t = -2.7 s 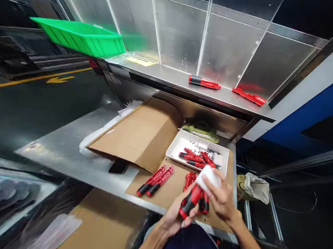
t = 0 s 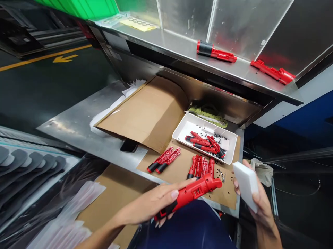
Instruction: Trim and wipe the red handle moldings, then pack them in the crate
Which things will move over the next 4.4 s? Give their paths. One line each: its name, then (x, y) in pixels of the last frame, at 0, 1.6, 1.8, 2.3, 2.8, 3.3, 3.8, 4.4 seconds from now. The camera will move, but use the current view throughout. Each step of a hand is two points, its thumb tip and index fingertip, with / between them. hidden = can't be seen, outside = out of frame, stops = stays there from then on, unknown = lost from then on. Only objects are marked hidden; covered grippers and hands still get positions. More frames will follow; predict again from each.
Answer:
white sponge block: (246, 184) (239, 175) (238, 175) (230, 162) (216, 162) (232, 174) (234, 186) (200, 181)
red and black handle molding: hidden (206, 187) (205, 187) (208, 175) (192, 184) (179, 161) stops
red and black handle molding: (193, 167) (193, 167) (193, 167) (193, 167) (193, 167) (193, 167) (187, 171) (197, 182)
right hand: (257, 194)/(243, 168) (227, 172)/(226, 165) (226, 171)/(224, 166) (223, 156)/(222, 157) (213, 155)/(211, 151) (227, 169)/(227, 165) (235, 186)/(225, 175) (204, 183)/(198, 170)

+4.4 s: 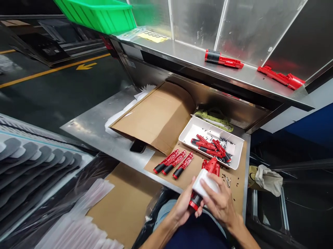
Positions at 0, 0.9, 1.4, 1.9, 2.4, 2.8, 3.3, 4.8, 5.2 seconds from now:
white sponge block: (205, 184) (229, 157) (228, 165) (246, 172) (220, 217) (217, 227) (216, 227) (242, 202) (244, 200)
red and black handle molding: (202, 185) (206, 179) (209, 185) (205, 193) (195, 237) (196, 237) (195, 233) (197, 227) (191, 170)
left hand: (197, 175)/(210, 181) (201, 173)/(206, 172) (208, 183)/(209, 174) (199, 186)/(208, 182) (197, 224)/(204, 239) (202, 225)/(206, 245) (202, 223)/(204, 244) (197, 215)/(204, 221) (191, 178)/(191, 166)
right hand: (209, 186)/(204, 173) (220, 173)/(218, 161) (225, 174)/(221, 162) (253, 169)/(245, 156) (220, 240)/(206, 219) outside/(209, 237) outside/(207, 238) (252, 218)/(236, 198) (251, 204)/(241, 186)

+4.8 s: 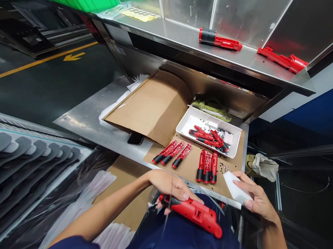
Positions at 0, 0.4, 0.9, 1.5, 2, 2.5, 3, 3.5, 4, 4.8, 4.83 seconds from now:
white sponge block: (237, 188) (239, 187) (241, 187) (217, 162) (208, 169) (212, 165) (227, 155) (228, 158) (220, 209) (215, 230) (218, 234)
red and black handle molding: (191, 212) (188, 161) stops
red and black handle molding: (201, 166) (201, 166) (201, 166) (201, 168) (205, 170) (205, 170) (205, 174) (206, 179) (188, 227) (187, 238) (188, 238)
left hand: (192, 201)/(200, 206) (188, 168)/(188, 157) (202, 167)/(198, 165) (196, 165)/(202, 180) (200, 165)/(208, 167) (201, 165)/(205, 160) (202, 171)/(207, 161) (204, 178)/(212, 168) (183, 205)/(192, 225) (187, 218)/(195, 244) (187, 218)/(197, 243)
right hand: (246, 203)/(232, 185) (246, 190)/(236, 174) (249, 189)/(240, 172) (218, 171)/(217, 155) (215, 170)/(211, 157) (217, 166)/(214, 154) (226, 160)/(224, 149) (224, 169)/(219, 157) (222, 224)/(210, 205) (219, 247)/(205, 238) (220, 246)/(206, 237)

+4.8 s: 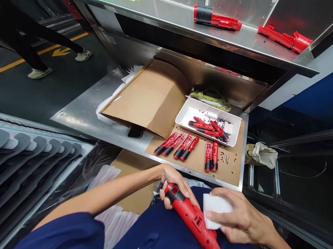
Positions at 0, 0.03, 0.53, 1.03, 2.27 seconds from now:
white sponge block: (217, 210) (220, 213) (216, 214) (216, 221) (245, 179)
red and black handle molding: (190, 216) (191, 216) (190, 218) (188, 217) (192, 158)
left hand: (190, 200)/(199, 222) (190, 200)/(200, 221) (188, 200)/(202, 222) (189, 202)/(197, 226) (190, 161)/(190, 161)
right hand: (221, 224)/(208, 216) (222, 223)/(208, 215) (223, 233)/(209, 225) outside/(206, 235) (247, 178)/(240, 166)

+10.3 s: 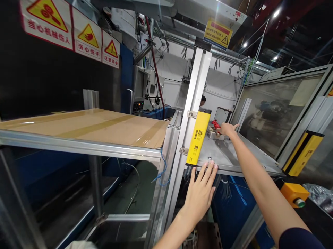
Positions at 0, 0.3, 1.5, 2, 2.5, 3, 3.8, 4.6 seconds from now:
plain red handle shell: (216, 127) (215, 127) (224, 141) hidden hidden hidden hidden hidden
right hand: (217, 130)/(222, 130) (215, 130)/(221, 130) (253, 248)/outside unknown

